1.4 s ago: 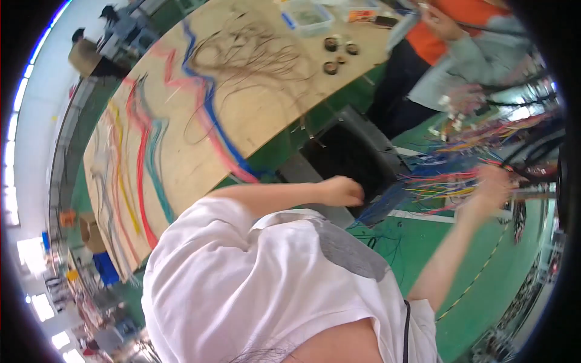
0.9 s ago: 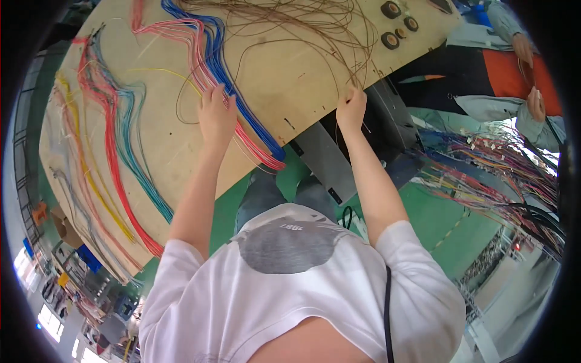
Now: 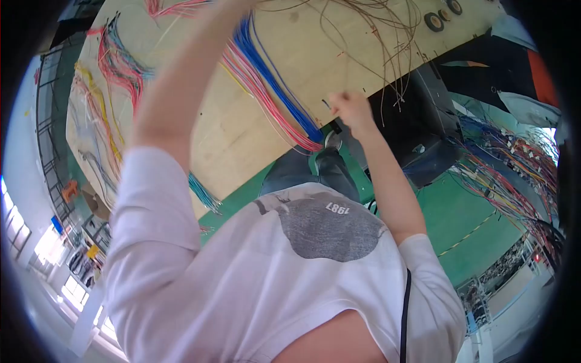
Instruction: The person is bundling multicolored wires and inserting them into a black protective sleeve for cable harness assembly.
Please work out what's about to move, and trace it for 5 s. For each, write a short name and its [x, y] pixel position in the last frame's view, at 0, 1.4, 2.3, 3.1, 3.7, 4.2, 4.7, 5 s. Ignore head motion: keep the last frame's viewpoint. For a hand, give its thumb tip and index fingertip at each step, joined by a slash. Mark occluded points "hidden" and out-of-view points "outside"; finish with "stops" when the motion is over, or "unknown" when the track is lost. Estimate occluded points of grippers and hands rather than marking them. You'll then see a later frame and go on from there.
bunch of multicolored wires: hidden [311, 146] [297, 156] [344, 116] [326, 120] [334, 109] [346, 118] [277, 141]
left hand: outside [314, 149]/[316, 150] [298, 155]/[313, 157] [273, 82]/[291, 81] [319, 137]/[328, 142] [334, 148]/[330, 143] [313, 143]/[332, 150] [263, 168]/[273, 166]
right hand: [333, 99]/[335, 106] [325, 140]/[325, 144] [378, 48]/[350, 55] [341, 131]/[327, 139] [329, 90]/[316, 97] [336, 88]/[327, 89] [340, 92]/[344, 113] [268, 129]/[284, 150]

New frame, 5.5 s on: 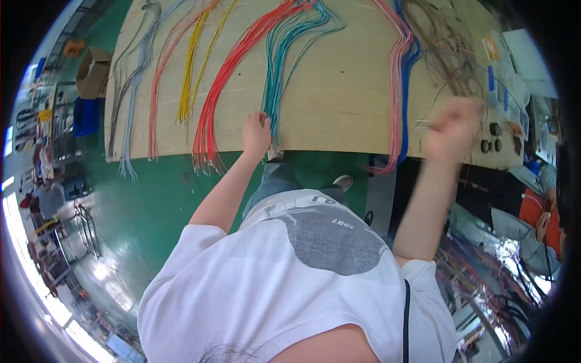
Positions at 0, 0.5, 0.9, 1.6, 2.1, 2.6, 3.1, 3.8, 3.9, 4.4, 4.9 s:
bunch of multicolored wires: [445, 118] [293, 115] [292, 113] [321, 110] [322, 113] [323, 118] [319, 115] [303, 109] [295, 109] [291, 97] [285, 95]
left hand: [273, 118]/[269, 116] [274, 116]/[271, 118] [254, 116]/[253, 119] [224, 122]/[222, 122] [219, 118]/[216, 119] [203, 91]/[200, 90] [202, 89]/[200, 90] [151, 114]/[151, 115] [150, 109]/[149, 109] [149, 103]/[149, 102] [140, 96]/[137, 93]
right hand: [476, 113]/[463, 126] [282, 119]/[289, 125] [287, 116]/[293, 124] [311, 106]/[307, 111] [315, 111]/[310, 115] [313, 117]/[310, 121] [311, 116]/[308, 122] [300, 106]/[295, 113] [294, 104]/[290, 111] [288, 93]/[285, 100] [284, 90]/[282, 97]

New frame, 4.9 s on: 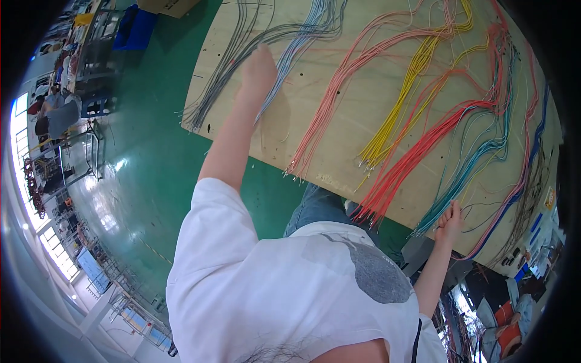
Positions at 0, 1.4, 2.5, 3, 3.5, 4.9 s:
bunch of multicolored wires: [457, 205] [508, 255] [503, 274] [500, 282] [481, 327] [494, 321]
left hand: [273, 62]/[268, 54] [513, 261]/[509, 262] [489, 282]/[484, 285] [480, 301]/[484, 296] [476, 335]/[472, 330] [488, 319]/[484, 315]
right hand: [458, 200]/[452, 202] [488, 285]/[483, 270] [511, 269]/[506, 266] [495, 289]/[489, 290] [476, 333]/[474, 332] [494, 337]/[497, 338]

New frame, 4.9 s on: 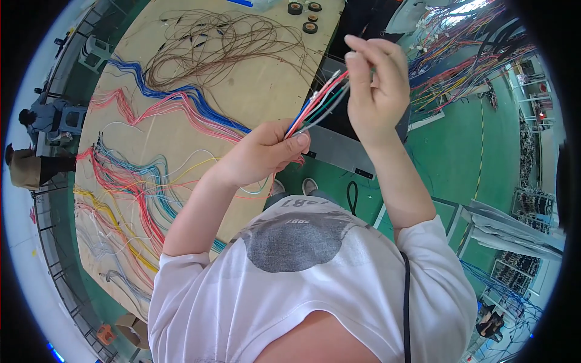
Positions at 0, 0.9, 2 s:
bunch of multicolored wires: [300, 123] [267, 122] [273, 134]
left hand: [308, 137]/[304, 153] [282, 130]/[286, 136] [295, 127]/[301, 147]
right hand: [366, 52]/[367, 38] [289, 115]/[292, 110] [305, 76]/[273, 61]

